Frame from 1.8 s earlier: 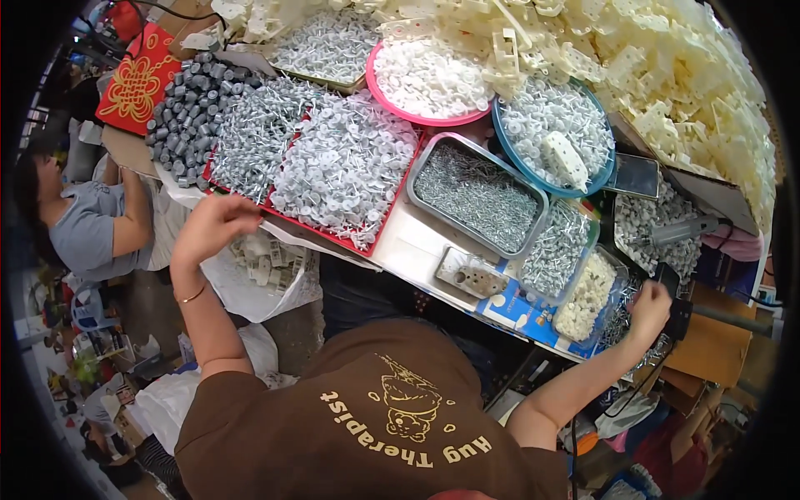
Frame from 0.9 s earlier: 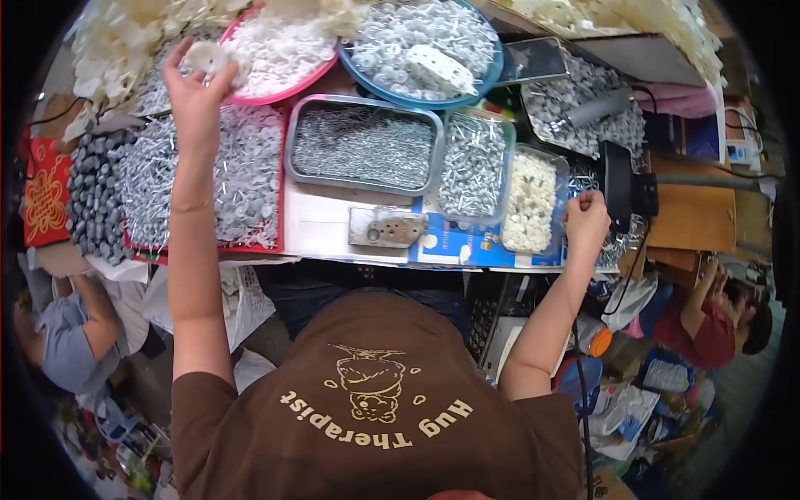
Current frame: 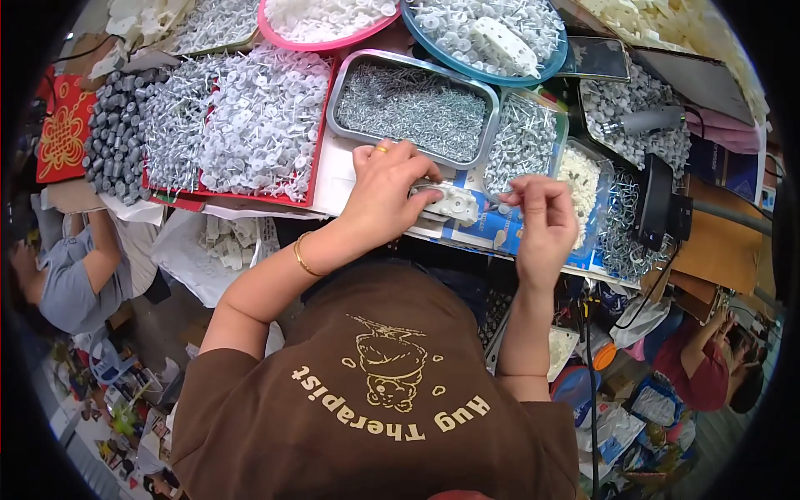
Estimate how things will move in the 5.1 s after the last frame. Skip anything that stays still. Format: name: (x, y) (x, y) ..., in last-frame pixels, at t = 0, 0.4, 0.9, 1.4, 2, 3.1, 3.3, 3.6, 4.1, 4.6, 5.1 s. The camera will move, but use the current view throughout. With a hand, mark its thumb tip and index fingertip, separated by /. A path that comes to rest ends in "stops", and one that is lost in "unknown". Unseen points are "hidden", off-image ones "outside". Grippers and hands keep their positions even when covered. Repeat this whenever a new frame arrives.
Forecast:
cream plastic gearbox base: (450, 203) (452, 202) (450, 205) (447, 204) (443, 205) (430, 204) (430, 204) (430, 204) (448, 204) (450, 208) (443, 205)
bent metal rod: (492, 197) (478, 194) (476, 192) (438, 220) hidden (443, 230) stops
small white gear with shaft: hidden hidden hidden hidden hidden hidden hidden hidden (489, 113) (494, 149) (489, 153)
left hand: (435, 196)/(432, 185) (432, 195)/(438, 191) (428, 192)/(431, 190) (427, 192)/(430, 188) (430, 195)/(434, 186) (255, 81)/(246, 83) (249, 82)/(241, 84) (267, 79)/(262, 76) (437, 206)/(437, 200) (437, 203)/(437, 197) (421, 168)/(419, 160)
right hand: (538, 187)/(526, 191) (514, 191)/(501, 202) (512, 191)/(501, 202) (460, 226)/(468, 223) (531, 158)/(543, 161) (454, 207)/(462, 207) (473, 180)/(477, 175) (479, 47)/(487, 44) (495, 114)/(505, 107) (503, 146)/(507, 139) (500, 155)/(502, 145)

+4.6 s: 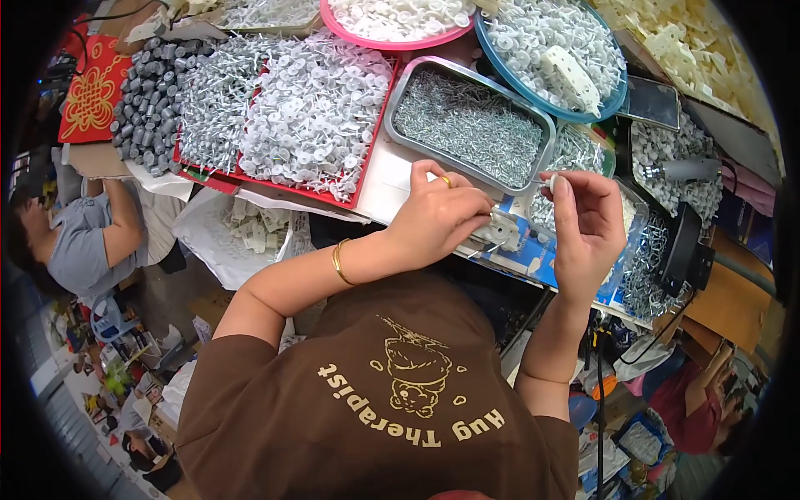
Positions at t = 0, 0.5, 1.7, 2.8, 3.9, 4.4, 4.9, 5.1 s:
small white gear with shaft: (550, 182) (544, 185) (455, 169) hidden hidden hidden hidden hidden
left hand: (482, 223)/(483, 217) (472, 186)/(472, 179) (433, 164)/(443, 157) (483, 224)/(480, 213) (249, 7)/outside (433, 149)/(439, 134) (451, 233)/(462, 227) (454, 239)/(460, 233)
right hand: (560, 182)/(564, 175) (553, 189)/(557, 179) (474, 168)/(480, 164) (495, 139)/(502, 132) (483, 122)/(489, 123) (463, 149)/(470, 136) (511, 210)/(519, 195) (484, 233)/(483, 210)

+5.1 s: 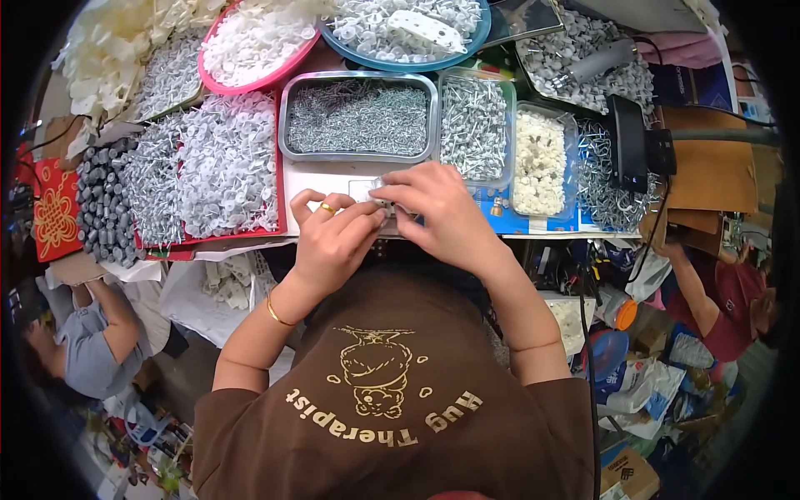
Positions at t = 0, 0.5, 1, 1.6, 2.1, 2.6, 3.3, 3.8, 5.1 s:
cream plastic gearbox base: (394, 200) (394, 200) (394, 200) (394, 200) (394, 200) (394, 200) (394, 200) (383, 199) (413, 198)
white perforated gearbox cover: (425, 32) (425, 32) (425, 32) (425, 32) (425, 32) (425, 32) (425, 32) (425, 32) (437, 14)
left hand: (378, 226)/(379, 218) (366, 209)/(360, 203) (160, 194)/(152, 187) (179, 183)/(175, 179) (155, 171)/(149, 176) (161, 166)/(153, 174) (168, 163)/(161, 166) (355, 205)/(354, 192) (130, 213)/(122, 213)
right hand: (400, 209)/(387, 189) (387, 202)/(388, 195) (539, 94)/(545, 93) (557, 79)/(572, 91) (528, 132)/(530, 123) (415, 215)/(420, 209) (409, 203)/(412, 193) (399, 206)/(404, 196) (450, 52)/(450, 33)

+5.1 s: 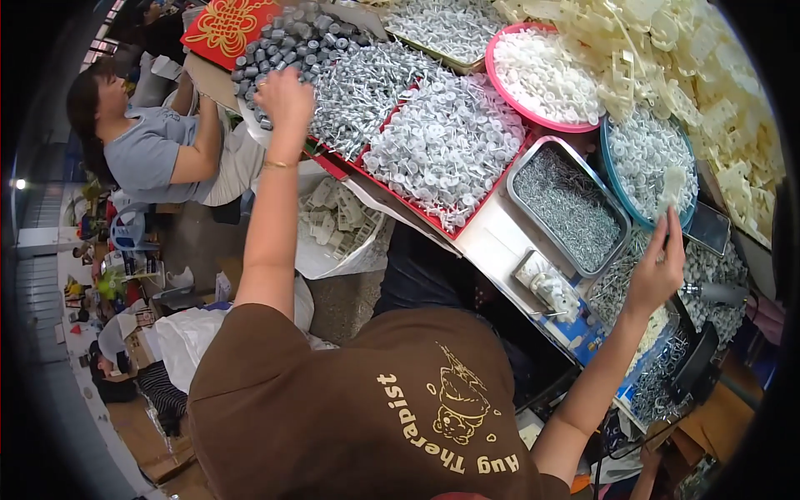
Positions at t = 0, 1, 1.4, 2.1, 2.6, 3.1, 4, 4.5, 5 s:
white perforated gearbox cover: (672, 190) (657, 317) (578, 311) (600, 307) (559, 295) stops
left hand: (306, 86)/(298, 79) (557, 318)/(569, 296) (552, 309)/(567, 293) (554, 315)/(579, 296) (527, 282)/(527, 273) (522, 294)/(537, 269) (529, 303)/(552, 278) (535, 304)/(563, 277) (520, 283)/(549, 272)
right hand: (658, 221)/(667, 206) (642, 318)/(662, 296) (569, 305)/(582, 303) (604, 316)/(610, 312) (549, 301)/(577, 285) (544, 301)/(565, 280) (560, 314)/(577, 290) (562, 314)/(579, 289) (529, 325)/(546, 320)

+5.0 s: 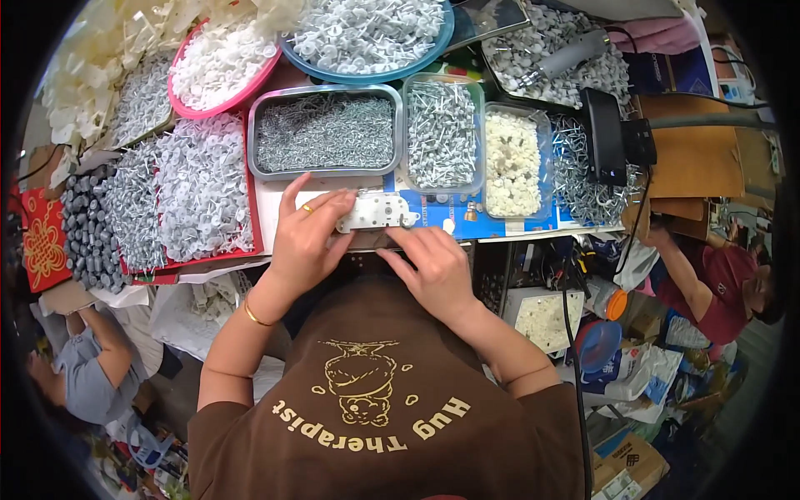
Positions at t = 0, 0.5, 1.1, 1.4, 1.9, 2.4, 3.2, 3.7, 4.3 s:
left hand: (347, 231)/(350, 202) (356, 231)/(353, 204) (354, 231)/(347, 199) (352, 228)/(354, 197) (317, 150)/(309, 150) (321, 149)/(313, 151) (331, 198)/(325, 195) (327, 151)/(318, 154) (317, 179)/(314, 178)
right hand: (387, 256)/(393, 239) (372, 252)/(382, 239) (470, 200)/(469, 192) (511, 189)/(514, 186) (452, 212)/(460, 200) (414, 229)/(412, 218) (381, 149)/(386, 141) (387, 145)/(388, 138) (392, 203)/(390, 195)

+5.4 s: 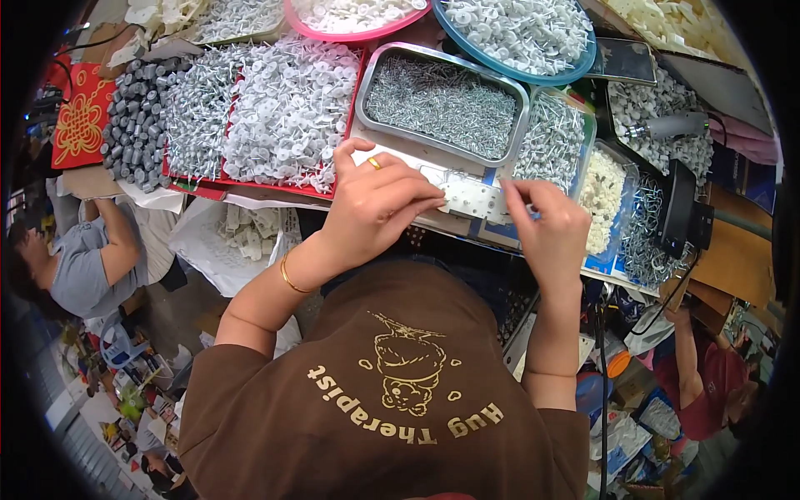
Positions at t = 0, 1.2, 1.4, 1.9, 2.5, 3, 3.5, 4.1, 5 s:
gray electric screwdriver: (676, 125) (698, 122) (714, 182) (650, 269) (619, 270) (623, 198) (610, 236) (532, 182) (569, 259)
white perforated gearbox cover: (474, 199) (474, 199) (474, 199) (500, 203) (493, 208) (488, 206) (466, 199) (435, 190) (458, 195)
left hand: (437, 212)/(435, 204) (435, 117)/(432, 114) (447, 131)/(453, 129) (491, 230)/(489, 222) (491, 224)/(500, 193) (482, 224)/(490, 189) (454, 218)/(440, 185) (457, 212)/(444, 179) (451, 215)/(449, 183)
right hand: (508, 186)/(516, 188) (673, 114)/(714, 137) (713, 150)/(708, 142) (634, 256)/(586, 178) (562, 251)/(545, 201) (581, 174)/(557, 156) (541, 196)/(519, 162) (449, 180)/(445, 132) (491, 231)/(490, 176)

